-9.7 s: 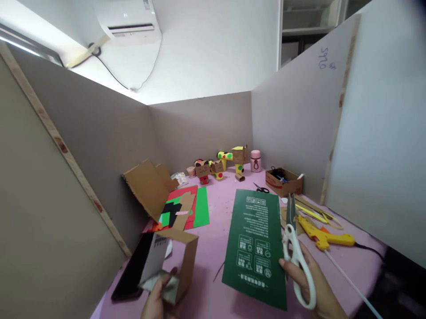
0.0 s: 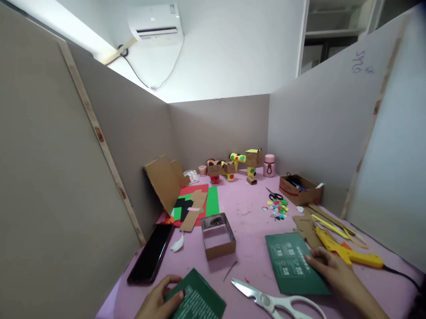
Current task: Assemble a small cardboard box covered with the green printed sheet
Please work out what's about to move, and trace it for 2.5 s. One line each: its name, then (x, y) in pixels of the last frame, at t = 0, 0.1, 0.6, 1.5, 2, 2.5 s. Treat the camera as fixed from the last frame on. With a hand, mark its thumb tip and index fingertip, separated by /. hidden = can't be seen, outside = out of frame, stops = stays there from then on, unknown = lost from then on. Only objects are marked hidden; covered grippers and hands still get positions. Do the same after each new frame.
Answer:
small brown cardboard box frame: (218, 237) (218, 237) (218, 237) (226, 213) (240, 206) hidden
green cardboard sheet with printed icons and brown back: (295, 263) (290, 245) (220, 231) (219, 227) (238, 206) (244, 204)
green cardboard piece with lines of white text: (196, 300) (197, 298) (201, 271) stops
left hand: (185, 286)/(182, 281) (183, 286)/(181, 277) (190, 250)/(185, 240) (211, 220)/(210, 212) (236, 195)/(235, 191) (250, 216)/(240, 192)
right hand: (304, 253)/(310, 257) (301, 243)/(307, 250) (229, 218)/(233, 225) (228, 244)/(235, 206) (244, 222)/(260, 202) unknown

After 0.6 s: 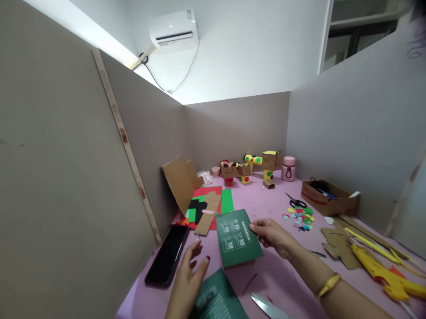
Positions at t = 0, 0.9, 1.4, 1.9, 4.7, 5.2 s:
small brown cardboard box frame: (241, 263) (253, 225) (262, 217) hidden (267, 219) (267, 218)
green cardboard sheet with printed icons and brown back: (238, 237) (237, 233) (256, 211) (262, 210) (261, 206) (262, 205)
left hand: (207, 256)/(201, 243) (229, 225)/(226, 215) (254, 200)/(252, 195) (271, 224)/(258, 197) (243, 209)/(241, 204) (248, 209)/(241, 201)
right hand: (247, 224)/(253, 232) (249, 254)/(253, 211) (265, 230)/(280, 208) unknown

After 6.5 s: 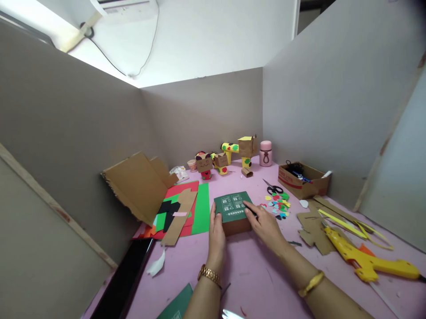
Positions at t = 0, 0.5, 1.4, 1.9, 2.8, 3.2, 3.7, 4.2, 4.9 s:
small brown cardboard box frame: (236, 225) (235, 225) (237, 223) (235, 224) (234, 224) (234, 225) (234, 216) (237, 224) (237, 224)
green cardboard sheet with printed icons and brown back: (234, 206) (233, 206) (234, 206) (233, 206) (233, 207) (234, 208) (216, 174) (235, 203) (228, 204)
left hand: (218, 213)/(214, 203) (218, 212)/(214, 205) (224, 210)/(233, 204) (235, 208)/(231, 203) (235, 220)/(232, 198) (235, 232)/(233, 197) (209, 168)/(210, 171) (228, 186)/(226, 182) (212, 201)/(213, 202)
right hand: (247, 209)/(243, 202) (244, 210)/(242, 200) (250, 207)/(244, 201) (259, 202)/(250, 205) (241, 228)/(241, 204) (240, 228)/(241, 203) (241, 223)/(244, 203) (257, 199)/(256, 211) (259, 200)/(255, 207)

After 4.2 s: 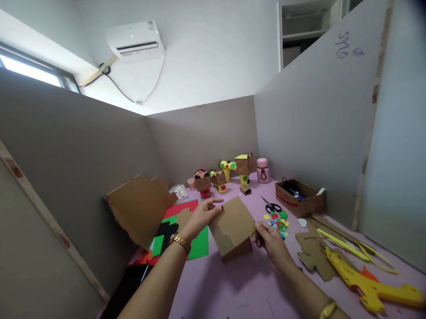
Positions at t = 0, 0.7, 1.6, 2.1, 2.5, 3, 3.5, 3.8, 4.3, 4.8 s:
left hand: (225, 207)/(223, 203) (211, 223)/(211, 223) (215, 229)/(215, 231) (245, 243)/(232, 206) (245, 246)/(239, 214) (244, 246)/(238, 213) (245, 248)/(239, 214) (246, 244)/(237, 214) (235, 228)/(234, 216) (246, 245)/(234, 214)
right hand: (254, 221)/(254, 233) (258, 221)/(254, 228) (250, 225)/(252, 237) (254, 224)/(252, 234) (251, 226)/(251, 228) (245, 255)/(250, 217) unknown

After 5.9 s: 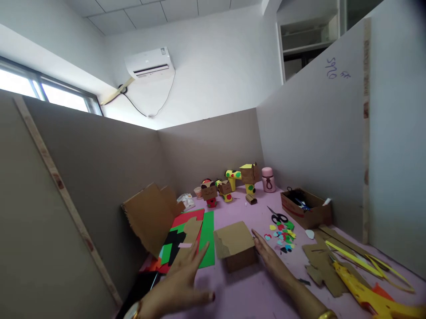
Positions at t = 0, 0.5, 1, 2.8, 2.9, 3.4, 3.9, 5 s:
green cardboard sheet with printed icons and brown back: (234, 240) (234, 240) (234, 240) (234, 240) (234, 239) (234, 241) (235, 239) (225, 234)
green cardboard piece with lines of white text: hidden hidden (160, 307) (216, 219) stops

